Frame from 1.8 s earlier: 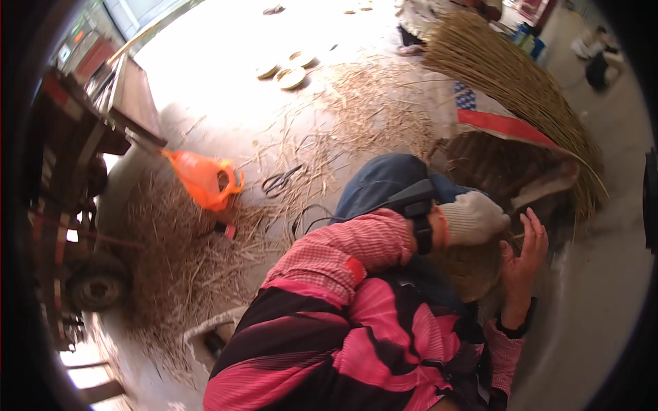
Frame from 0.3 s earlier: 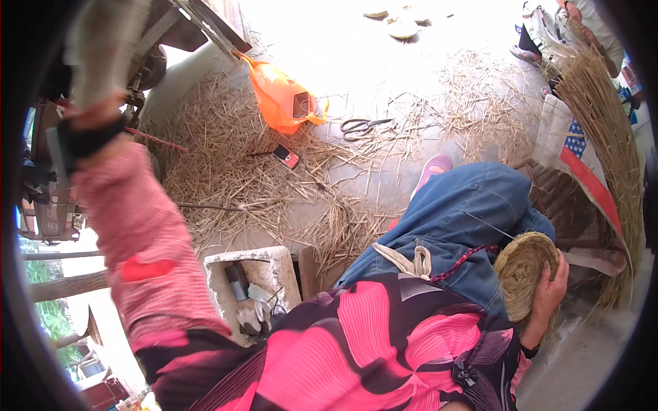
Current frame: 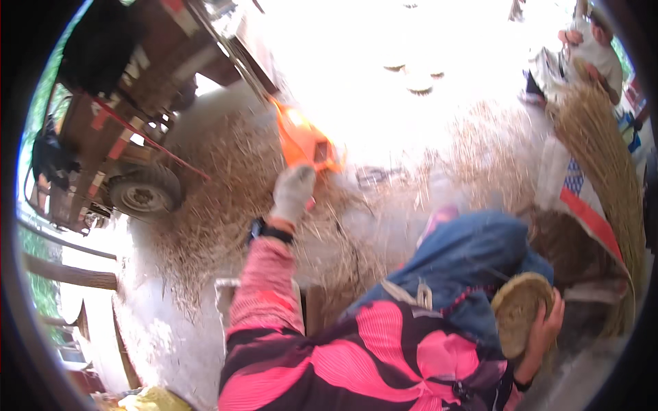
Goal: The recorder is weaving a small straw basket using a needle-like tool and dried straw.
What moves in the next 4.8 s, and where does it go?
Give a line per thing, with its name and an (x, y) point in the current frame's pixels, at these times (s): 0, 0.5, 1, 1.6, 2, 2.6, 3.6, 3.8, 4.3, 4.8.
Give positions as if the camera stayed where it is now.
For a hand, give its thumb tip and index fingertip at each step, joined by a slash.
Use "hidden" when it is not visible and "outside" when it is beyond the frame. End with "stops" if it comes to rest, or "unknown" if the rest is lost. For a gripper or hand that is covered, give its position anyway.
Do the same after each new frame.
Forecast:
coiled straw basket with loose straw ends: (520, 311) (517, 306) (516, 300) (519, 303) (519, 303) hidden (539, 310) stops
thin white thread: hidden hidden hidden hidden hidden hidden (480, 270) (492, 280) (475, 271) hidden
left hand: (308, 170)/(308, 169) (220, 96)/(223, 94) (247, 45)/(243, 42) (263, 23)/(264, 25) (370, 154)/(366, 152) (442, 323)/(465, 307) (400, 171)/(406, 167) (517, 235)/(526, 223) (421, 123)/(422, 124) (469, 242)/(467, 249)
right hand: (544, 303)/(555, 288) (539, 294)/(550, 281) (541, 294)/(550, 282) (544, 298)/(554, 284) (551, 292)/(562, 277) (468, 277)/(459, 266) (557, 222)/(551, 211) (546, 236)/(543, 222) (480, 268)/(485, 262) (495, 247)/(495, 246)

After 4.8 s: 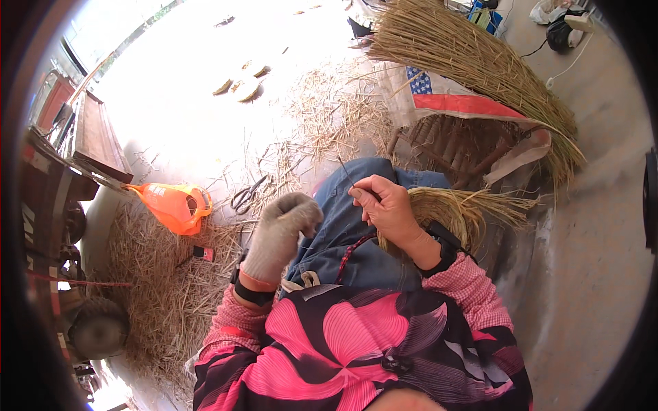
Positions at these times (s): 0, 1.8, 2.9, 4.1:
long metal needle: (347, 176) (349, 185) (454, 109) hidden
left hand: (313, 207)/(316, 214) (337, 198)/(333, 217) (166, 223)/(169, 227) (331, 188)/(343, 166)
right hand: (351, 192)/(352, 192) (353, 198)/(351, 196) (459, 112)/(454, 119) (332, 154)/(326, 150)

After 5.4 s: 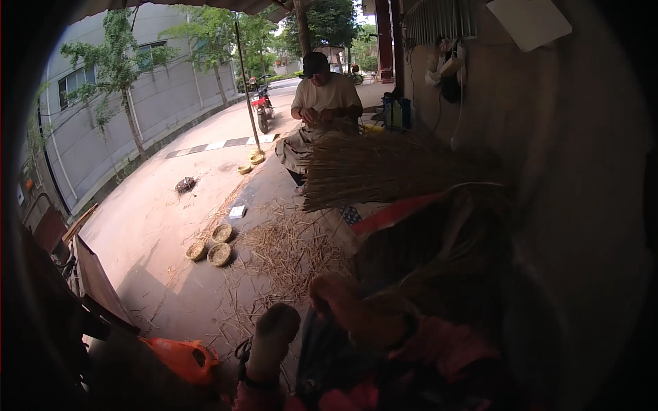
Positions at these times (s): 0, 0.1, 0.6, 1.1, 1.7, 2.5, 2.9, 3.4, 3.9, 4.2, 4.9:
coiled straw basket with loose straw ends: (382, 323) (382, 323) (382, 323) (382, 323) (380, 325) (376, 329) (370, 325) (362, 323) stops
thin white thread: hidden hidden hidden hidden hidden (361, 308) (347, 300) hidden hidden hidden hidden
left hand: (290, 315)/(292, 317) (261, 314)/(264, 320) (201, 349)/(200, 350) (228, 345)/(223, 335) (334, 323)/(337, 321) (343, 291)/(349, 287) (335, 287)/(340, 294) (287, 290)/(292, 295) (281, 308)/(285, 310) (287, 309)/(292, 311) (289, 308)/(295, 313)
right hand: (313, 280)/(309, 296) (328, 269)/(322, 285) (372, 240)/(363, 255) (347, 286)/(348, 286) (343, 305)/(345, 302) (386, 314)/(382, 300) (368, 308)/(363, 295) (312, 299)/(314, 302) (292, 281)/(289, 286) (288, 284)/(283, 288) (287, 286)/(282, 287)

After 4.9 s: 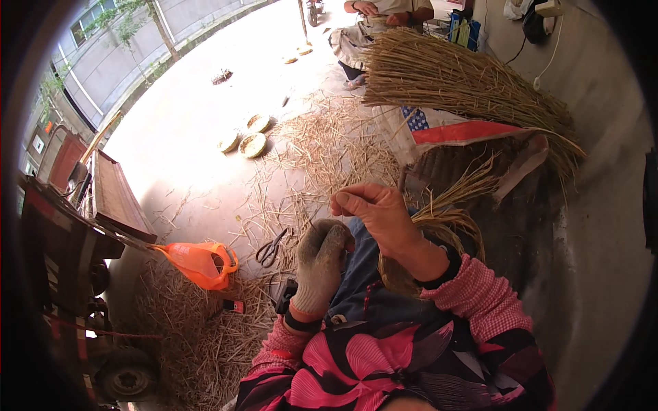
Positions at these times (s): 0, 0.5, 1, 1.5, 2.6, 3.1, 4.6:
long metal needle: hidden hidden (326, 223) (332, 224) (337, 233) (320, 219) hidden
left hand: (337, 226)/(343, 233) (332, 229)/(338, 228) (318, 237)/(320, 212) (327, 238)/(331, 210) (298, 218)/(300, 217) (293, 202)/(296, 201) (330, 228)/(334, 229)
right hand: (340, 197)/(333, 197) (341, 200)/(335, 199) (340, 215)/(338, 215) (343, 224)/(336, 221) (349, 239)/(348, 238) (346, 232)/(350, 229) (351, 218)/(357, 212)

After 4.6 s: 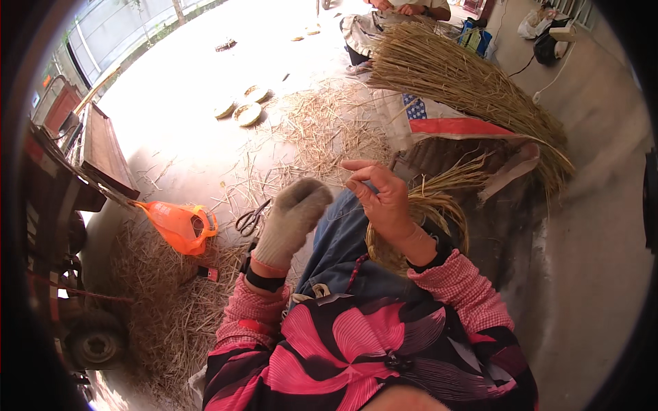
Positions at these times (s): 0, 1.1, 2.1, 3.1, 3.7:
coiled straw basket with loose straw ends: (407, 236) (407, 236) (407, 241) (409, 250) (396, 246)
left hand: (323, 191)/(326, 194) (234, 194)/(244, 201) (162, 197)/(173, 207) (189, 213)/(195, 223) (355, 233)/(357, 222)
right hand: (346, 184)/(353, 179) (358, 185)/(363, 181) (385, 198)/(390, 192) (435, 226)/(444, 223) (414, 212)/(422, 213)

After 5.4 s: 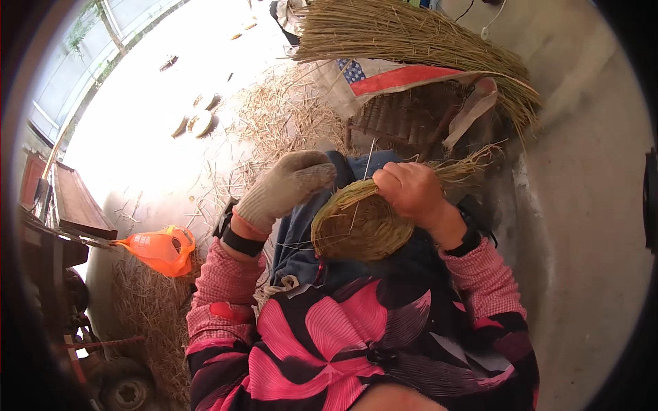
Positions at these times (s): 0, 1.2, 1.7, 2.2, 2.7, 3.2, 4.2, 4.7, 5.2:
coiled straw basket with loose straw ends: (362, 221) (357, 223) (470, 157) (508, 151) (518, 146) (377, 209) (371, 219) (368, 214) (374, 216)
thin white thread: (296, 246) (294, 244) (375, 152) (399, 183) (405, 117) (331, 158) (326, 172) (324, 179) hidden
left hand: (329, 170)/(333, 171) (358, 179)/(369, 164) (266, 176)/(264, 173) (201, 170)/(195, 159) (329, 128)/(335, 146) (301, 159)/(295, 166) (175, 200)/(182, 206) (289, 211)/(293, 203) (351, 199)/(344, 195)
right hand: (381, 186)/(385, 183) (355, 193)/(374, 185) (474, 131)/(456, 126) (511, 131)/(480, 125) (501, 120)/(469, 122) (375, 172)/(392, 168) (388, 190)/(403, 187) (381, 180)/(392, 178) (380, 179)/(391, 179)

